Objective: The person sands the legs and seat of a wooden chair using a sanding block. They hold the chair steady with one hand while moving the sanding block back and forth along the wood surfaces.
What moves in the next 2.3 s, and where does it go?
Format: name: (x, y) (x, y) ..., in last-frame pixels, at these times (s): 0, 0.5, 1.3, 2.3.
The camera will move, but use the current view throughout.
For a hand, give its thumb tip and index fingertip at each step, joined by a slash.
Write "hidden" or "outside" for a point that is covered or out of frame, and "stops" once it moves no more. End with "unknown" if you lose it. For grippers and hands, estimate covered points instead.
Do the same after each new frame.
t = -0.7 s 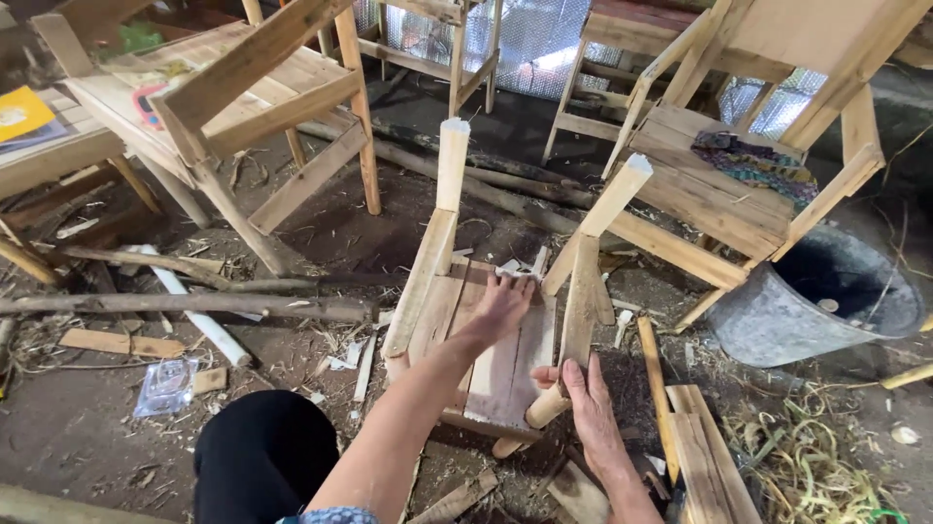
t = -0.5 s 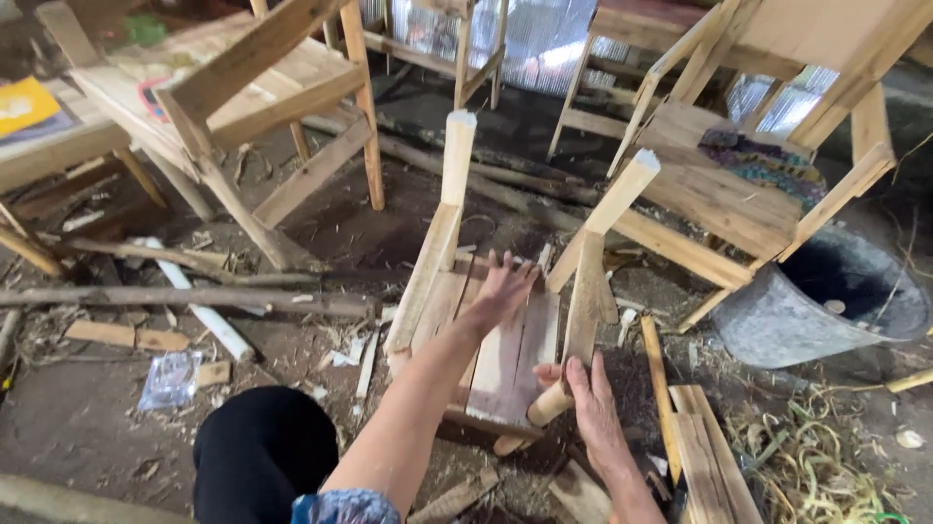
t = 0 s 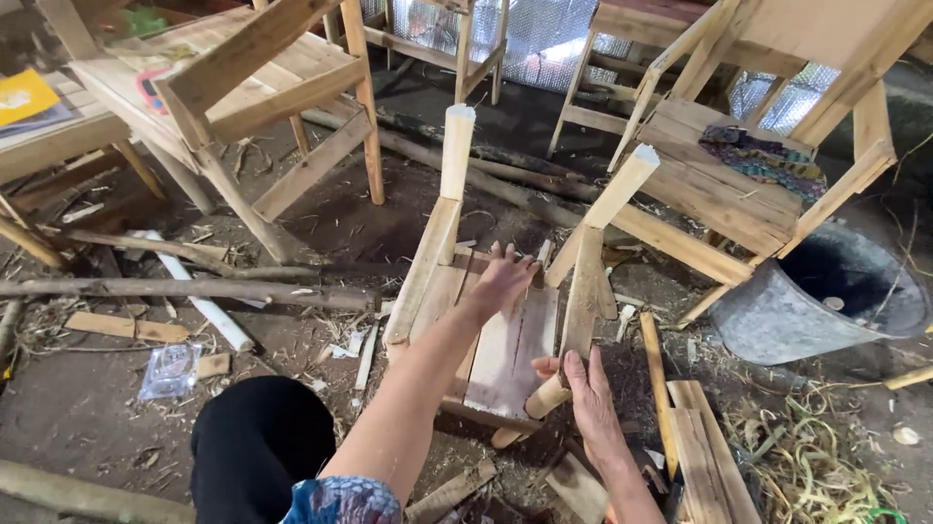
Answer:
left hand: (508, 325)/(536, 262) (513, 304)/(533, 268) (508, 319)/(534, 265) (519, 295)/(529, 260)

